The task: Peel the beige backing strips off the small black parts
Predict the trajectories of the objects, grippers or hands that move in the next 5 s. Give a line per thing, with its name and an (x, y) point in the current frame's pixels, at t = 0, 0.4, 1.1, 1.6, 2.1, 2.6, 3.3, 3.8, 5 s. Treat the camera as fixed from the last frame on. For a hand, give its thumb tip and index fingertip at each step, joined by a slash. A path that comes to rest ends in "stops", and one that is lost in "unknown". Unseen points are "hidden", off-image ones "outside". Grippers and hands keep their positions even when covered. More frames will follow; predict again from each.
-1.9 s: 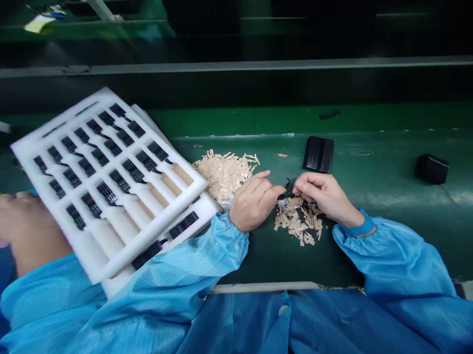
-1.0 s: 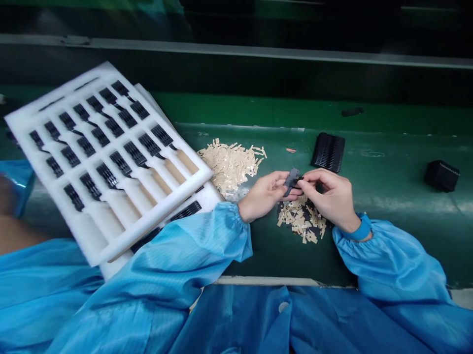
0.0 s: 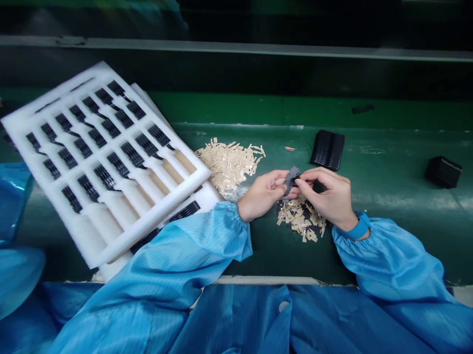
left hand: (295, 188)/(298, 175) (295, 188)/(298, 175) (294, 187)/(296, 177) (288, 175)/(285, 177) (291, 189)/(288, 184) (295, 191)/(289, 186) (292, 186)/(289, 181) (297, 184)/(290, 180) (299, 182)/(292, 181)
right hand: (299, 181)/(301, 183) (299, 181)/(300, 183) (299, 183)/(299, 185) (312, 175)/(307, 165) (298, 186)/(296, 187) (300, 185)/(302, 187) (311, 171)/(316, 161) (298, 177)/(304, 179) (308, 176)/(311, 179)

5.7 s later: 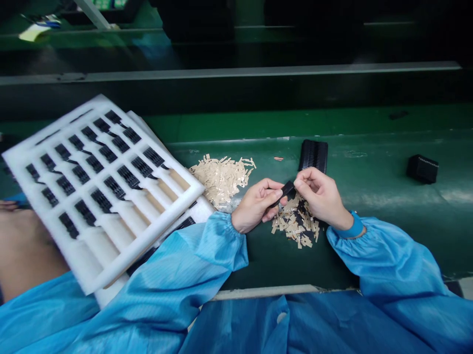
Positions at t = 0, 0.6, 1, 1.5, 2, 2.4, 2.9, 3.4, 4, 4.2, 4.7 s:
small black plastic part: (286, 191) (283, 203) (285, 189) (282, 197) (295, 121) stops
small black plastic part: hidden hidden hidden hidden hidden (321, 174) (282, 192) (266, 179) (271, 187) (274, 191) (268, 187)
left hand: (286, 191)/(281, 190) (288, 200)/(286, 199) (284, 189)/(280, 189) (280, 187)/(281, 191) (272, 182)/(279, 188) (274, 182)/(280, 189) (285, 191)/(277, 192) (270, 177)/(273, 182) (280, 191)/(274, 196) (282, 194)/(276, 201) (271, 191)/(267, 198)
right hand: (293, 181)/(298, 185) (295, 192)/(287, 197) (292, 182)/(287, 179) (285, 191)/(292, 190) (318, 161)/(321, 164) (317, 174)/(316, 174) (292, 192)/(293, 194) (303, 193)/(306, 196) (284, 198)/(287, 200) (286, 197)/(287, 198) (295, 196)/(293, 195)

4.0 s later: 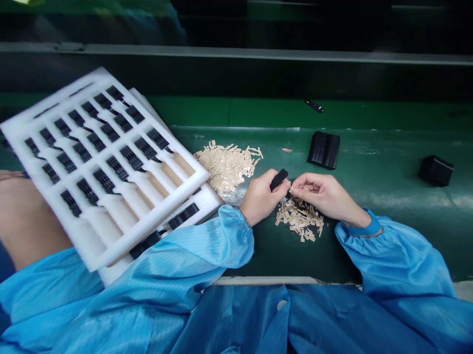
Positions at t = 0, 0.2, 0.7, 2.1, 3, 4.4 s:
small black plastic part: (279, 179) (281, 183) (275, 178) hidden (285, 186) (289, 181)
beige backing strip: hidden hidden (297, 184) (292, 174) hidden hidden
left hand: (288, 184)/(281, 188) (289, 187)/(282, 193) (278, 183)/(273, 189) unknown
right hand: (291, 191)/(294, 193) (293, 189)/(294, 191) (302, 189)/(300, 188) (301, 177)/(297, 180) (300, 180)/(300, 190) (299, 183)/(298, 185)

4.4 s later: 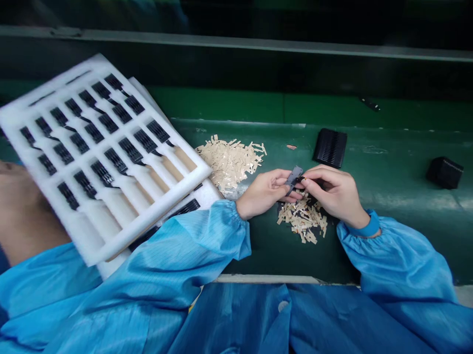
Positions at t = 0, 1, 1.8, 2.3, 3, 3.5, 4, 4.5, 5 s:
left hand: (297, 188)/(299, 178) (296, 188)/(300, 178) (296, 182)/(293, 179) (297, 185)/(292, 181) (297, 188)/(285, 185) (298, 185)/(282, 185) (297, 185)/(285, 184) (286, 188)/(280, 181) (294, 180)/(281, 178)
right hand: (304, 181)/(302, 183) (303, 183)/(301, 184) (309, 181)/(301, 170) (301, 179)/(298, 177) (299, 188)/(298, 187) (297, 186)/(299, 186) (296, 186)/(298, 186) (295, 181)/(297, 183) (294, 180)/(297, 178)

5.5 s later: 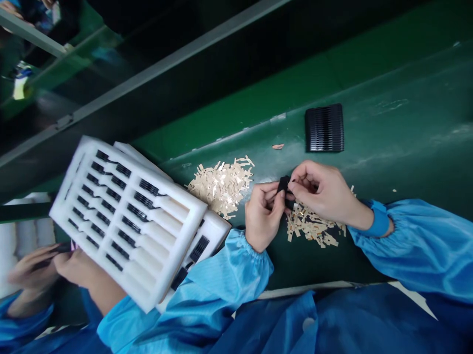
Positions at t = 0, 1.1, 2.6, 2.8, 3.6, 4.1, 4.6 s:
small black plastic part: (284, 187) (282, 185) (291, 188) (291, 187) (291, 211) (290, 201) (276, 125)
left hand: (285, 194)/(279, 188) (286, 191)/(281, 187) (284, 188)/(283, 190) (282, 188)/(281, 190) (285, 196)/(283, 200) (284, 192)/(280, 194) (266, 181)/(281, 183)
right hand: (291, 186)/(295, 187) (290, 184)/(296, 185) (297, 177)/(302, 182) (296, 176)/(300, 181) (291, 188)/(287, 196) (279, 197)/(278, 187) (304, 155)/(300, 151)

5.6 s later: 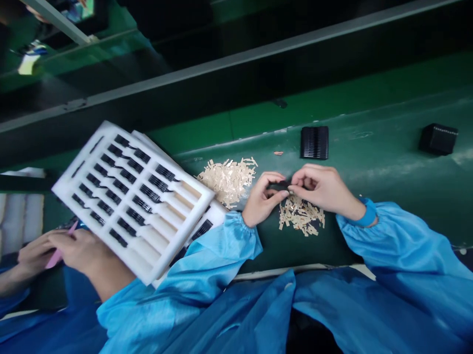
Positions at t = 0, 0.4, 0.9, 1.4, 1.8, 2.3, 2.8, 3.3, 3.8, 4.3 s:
small black plastic part: (279, 186) (268, 180) (261, 179) (268, 177) (270, 177) (281, 190) (282, 195) (271, 186) (265, 181) (269, 186)
small black adhesive flex strip: hidden hidden hidden hidden (289, 191) (291, 188) (294, 187) (280, 177) (278, 181) (280, 181)
left hand: (287, 191)/(281, 184) (269, 176)/(266, 178) (262, 175)/(261, 179) (267, 176)/(267, 179) (269, 176)/(269, 180) (289, 194)/(282, 197) (290, 200)/(294, 196) (286, 191)/(285, 189) (275, 180)/(270, 186) (276, 186)/(274, 189)
right hand: (294, 184)/(297, 184) (296, 185)/(291, 186) (278, 173)/(269, 168) (293, 198)/(295, 192) (294, 190)/(292, 190) (290, 189)/(295, 185) (296, 178)/(287, 172) (279, 176)/(281, 175) (281, 183)/(283, 183) (280, 183)/(280, 186)

